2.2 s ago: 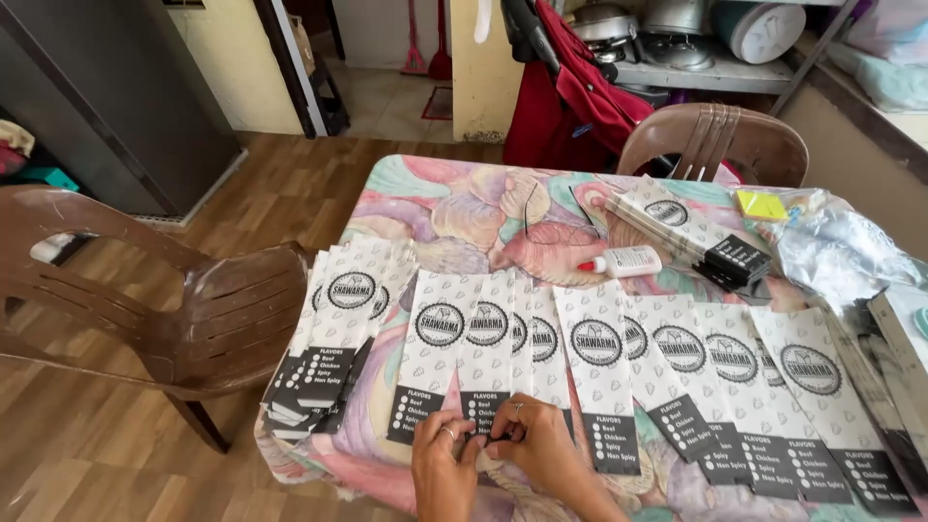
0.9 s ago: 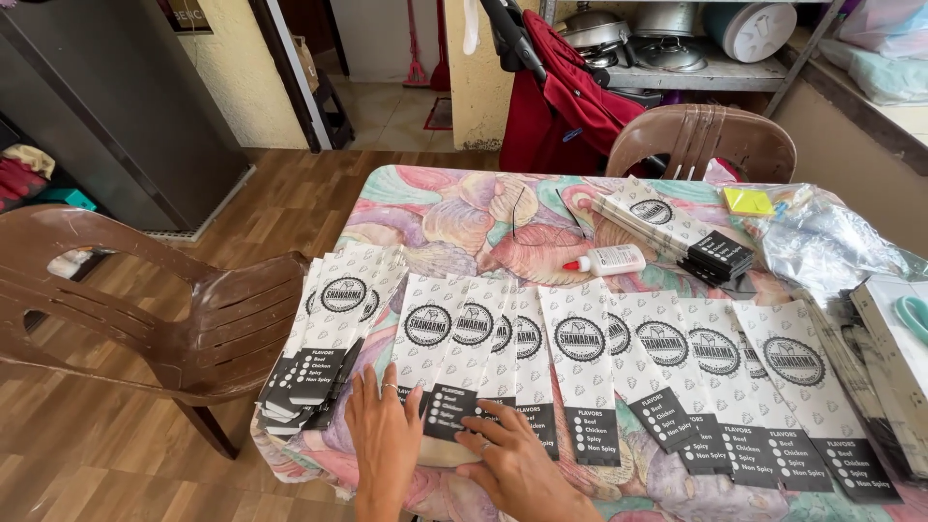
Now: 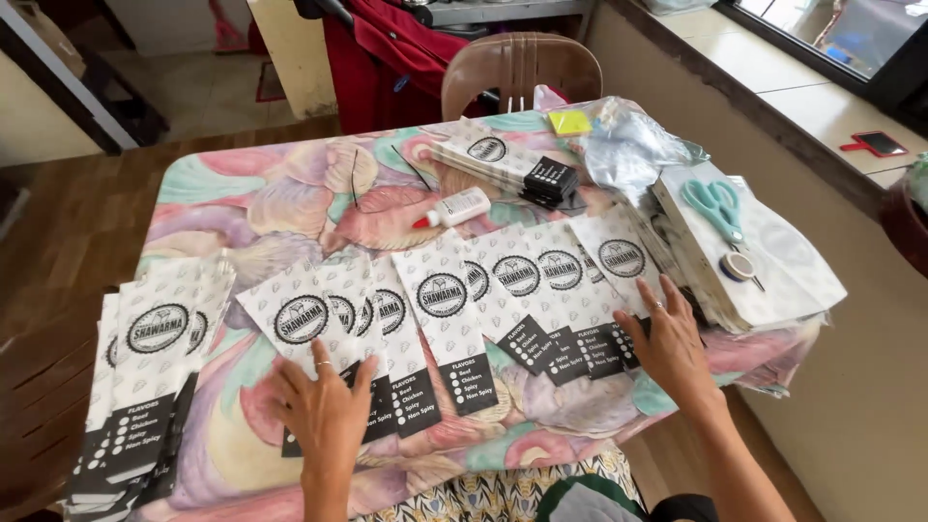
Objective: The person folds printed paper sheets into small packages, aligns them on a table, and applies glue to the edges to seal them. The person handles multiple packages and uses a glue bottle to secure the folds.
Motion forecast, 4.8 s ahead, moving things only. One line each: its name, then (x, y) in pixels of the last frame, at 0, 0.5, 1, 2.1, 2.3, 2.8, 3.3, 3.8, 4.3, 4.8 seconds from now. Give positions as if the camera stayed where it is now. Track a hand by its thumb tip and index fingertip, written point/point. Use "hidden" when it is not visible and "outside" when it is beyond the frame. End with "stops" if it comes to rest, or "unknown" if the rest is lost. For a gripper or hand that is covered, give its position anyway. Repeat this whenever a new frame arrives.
bunch of printed shawarma paper bags: (471, 319) (466, 319) (478, 319) (486, 325) (483, 330) (485, 334) (484, 334) (482, 334) (482, 318) (431, 330)
printed shawarma paper bag: (632, 280) (583, 292) (564, 314) (508, 328) (502, 349) (502, 349) (501, 347) (497, 347) (492, 332) hidden
left hand: (370, 355)/(311, 339) (397, 376)/(362, 341) (405, 365)/(341, 337) (473, 347)/(427, 322) (460, 348)/(431, 331) (439, 339)/(420, 322) (470, 352)/(432, 318) (482, 351)/(443, 324) (469, 337)/(462, 330) (440, 335)/(434, 326)
right hand: (618, 316)/(641, 279) (558, 334)/(575, 295) (602, 309)/(619, 298) (514, 333)/(548, 284) (513, 330)/(531, 315) (513, 330)/(525, 295) (506, 328)/(517, 306) (492, 344)/(507, 302) (500, 329)/(500, 291) (492, 345)/(469, 308)

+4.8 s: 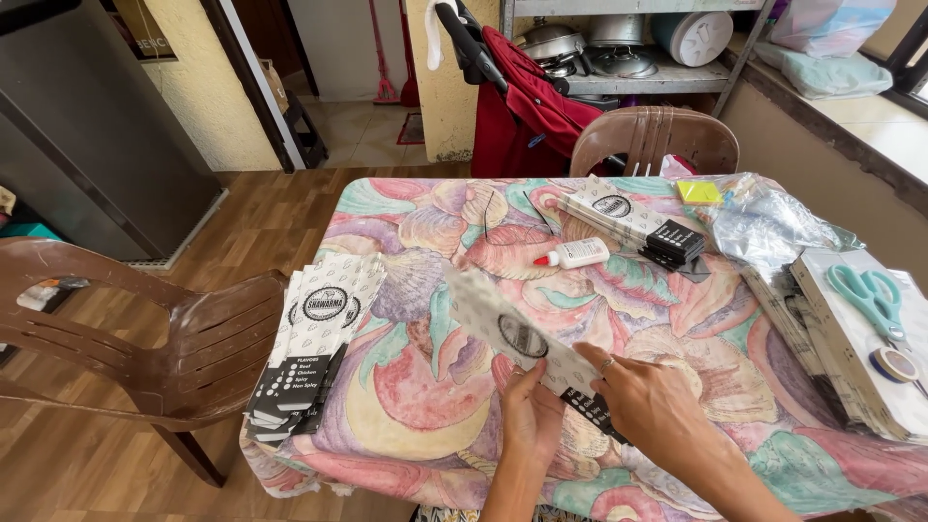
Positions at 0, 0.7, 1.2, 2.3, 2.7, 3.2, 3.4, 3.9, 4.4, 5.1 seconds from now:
bunch of printed shawarma paper bags: (539, 355) (533, 361) (573, 373) (590, 365) (581, 364) (591, 370) (582, 361) (580, 359) (580, 366) (579, 375)
printed shawarma paper bag: hidden hidden hidden (602, 381) (607, 414) (597, 463) (597, 463) (554, 496) (601, 495) hidden
left hand: (548, 361)/(543, 353) (543, 380)/(523, 391) (475, 382)/(435, 340) (526, 373)/(504, 341) (526, 376)/(482, 335) (523, 375)/(480, 341) (522, 373)/(481, 337) (521, 375)/(480, 340) (510, 371)/(485, 343) (524, 381)/(501, 351)
right hand: (596, 382)/(580, 342) (600, 404)/(611, 380) (655, 399)/(655, 382) (709, 387)/(724, 377) (700, 399)/(705, 387) (635, 421)/(695, 355) (634, 422)/(690, 371) (571, 491)/(570, 490) (604, 479)/(605, 494) (591, 384)/(600, 331)

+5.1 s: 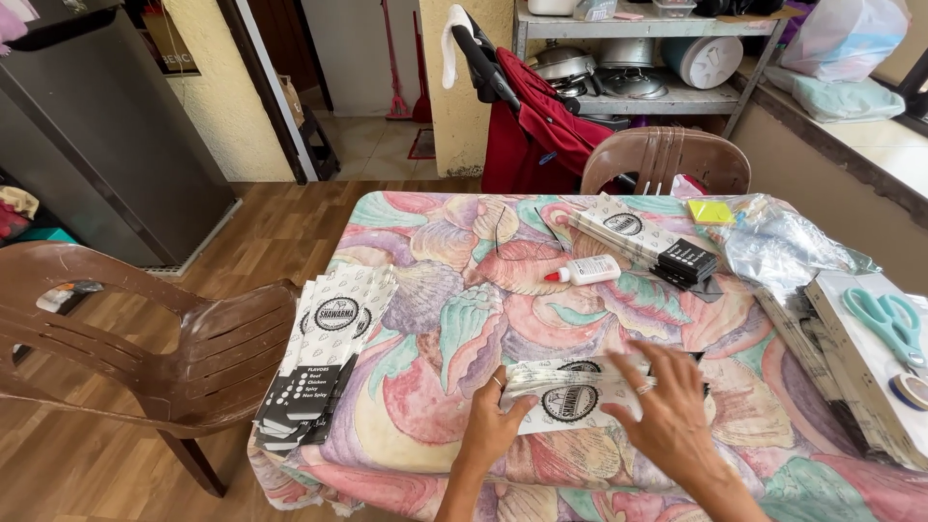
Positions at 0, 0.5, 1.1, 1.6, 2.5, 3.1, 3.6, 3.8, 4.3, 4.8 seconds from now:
bunch of printed shawarma paper bags: (592, 391) (603, 397) (596, 400) (597, 405) (596, 405) (611, 408) stops
left hand: (536, 396)/(512, 366) (545, 399)/(515, 367) (543, 410)/(524, 378) (540, 416)/(525, 388) (539, 418)/(505, 382) (548, 432)/(519, 378) (550, 415)/(536, 399) (551, 411)/(533, 373) (545, 382)/(535, 381) (542, 382)/(538, 379)
right hand: (604, 402)/(614, 348) (661, 407)/(686, 366) (658, 413)/(684, 387) (653, 419)/(668, 390) (668, 414)/(674, 390) (717, 409)/(719, 396) (681, 427)/(673, 388) (677, 423)/(685, 398) (702, 406)/(699, 408) (707, 418)/(703, 409)

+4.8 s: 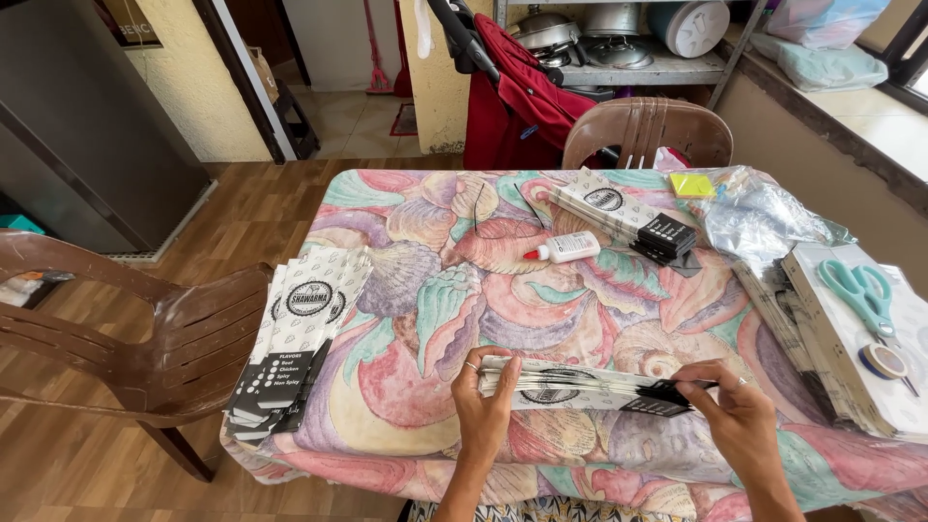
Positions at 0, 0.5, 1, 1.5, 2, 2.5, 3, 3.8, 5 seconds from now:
left hand: (516, 360)/(513, 358) (517, 361)/(513, 357) (544, 390)/(511, 350) (543, 383)/(516, 353) (541, 391)/(512, 350) (548, 393)/(523, 353) (528, 396)/(517, 356) (533, 395)/(515, 358) (536, 384)/(519, 372)
right hand: (682, 391)/(678, 382) (693, 396)/(697, 387) (690, 389)/(681, 358) (697, 411)/(692, 395) (695, 406)/(688, 394) (680, 414)/(682, 361) (653, 411)/(663, 385) (652, 414)/(665, 377) (708, 408)/(699, 388)

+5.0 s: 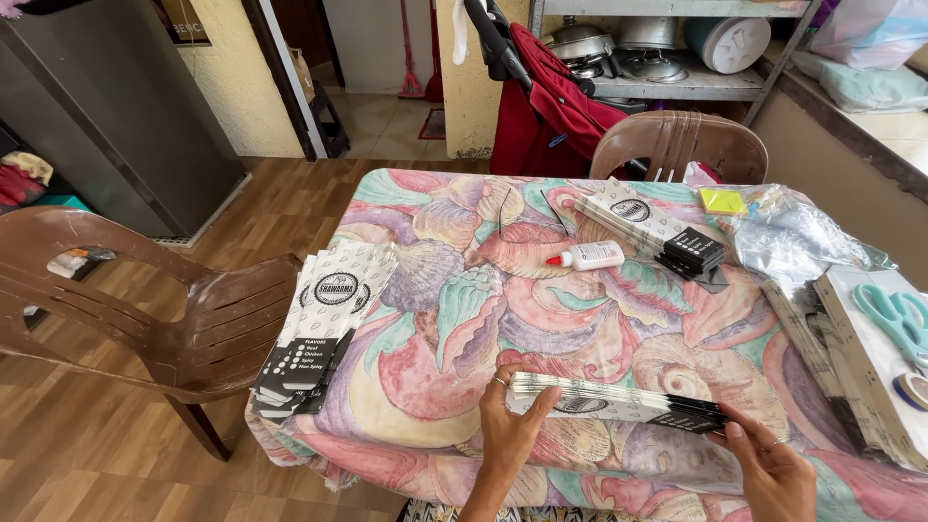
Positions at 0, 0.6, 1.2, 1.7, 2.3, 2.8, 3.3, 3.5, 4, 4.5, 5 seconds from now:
bunch of printed shawarma paper bags: (616, 402) (614, 402) (614, 404) (619, 406) (609, 408) (608, 413) (608, 419) (609, 422) (606, 413) (605, 415) (606, 422)
left hand: (557, 389)/(540, 376) (551, 384)/(539, 376) (549, 388)/(537, 377) (550, 388)/(538, 378) (568, 420)/(538, 377) (553, 425)/(525, 378) (557, 432)/(540, 385) (556, 429)/(538, 384) (553, 421)/(524, 380) (557, 431)/(533, 385) (559, 427)/(534, 386)
right hand: (732, 429)/(723, 408) (722, 432)/(722, 426) (729, 427)/(733, 419) (726, 428)/(731, 422) (721, 432)/(734, 420) (715, 441)/(736, 420) (736, 434)/(738, 417) (759, 438)/(756, 429) (721, 441)/(726, 424) (743, 452)/(745, 438) (741, 455)/(741, 445)

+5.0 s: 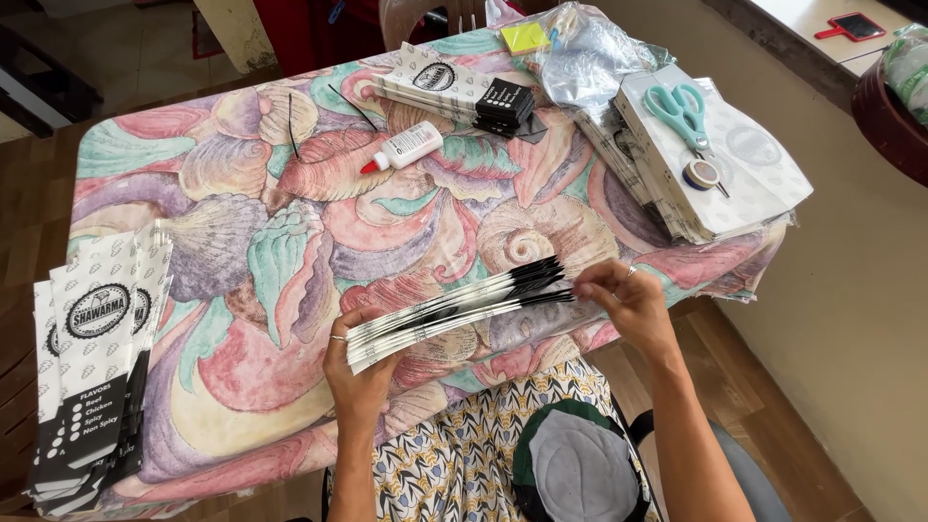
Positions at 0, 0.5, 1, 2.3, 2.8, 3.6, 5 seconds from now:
left hand: (415, 339)/(377, 312) (413, 341)/(377, 312) (412, 344)/(378, 311) (411, 345)/(377, 314) (413, 342)/(380, 314) (412, 341)/(380, 320) (416, 339)/(392, 322)
right hand: (578, 288)/(576, 280) (577, 276)/(572, 267) (572, 272)/(568, 265) (574, 274)/(563, 261) (551, 268)/(541, 258) (560, 307)/(565, 254) (551, 315)/(563, 250)

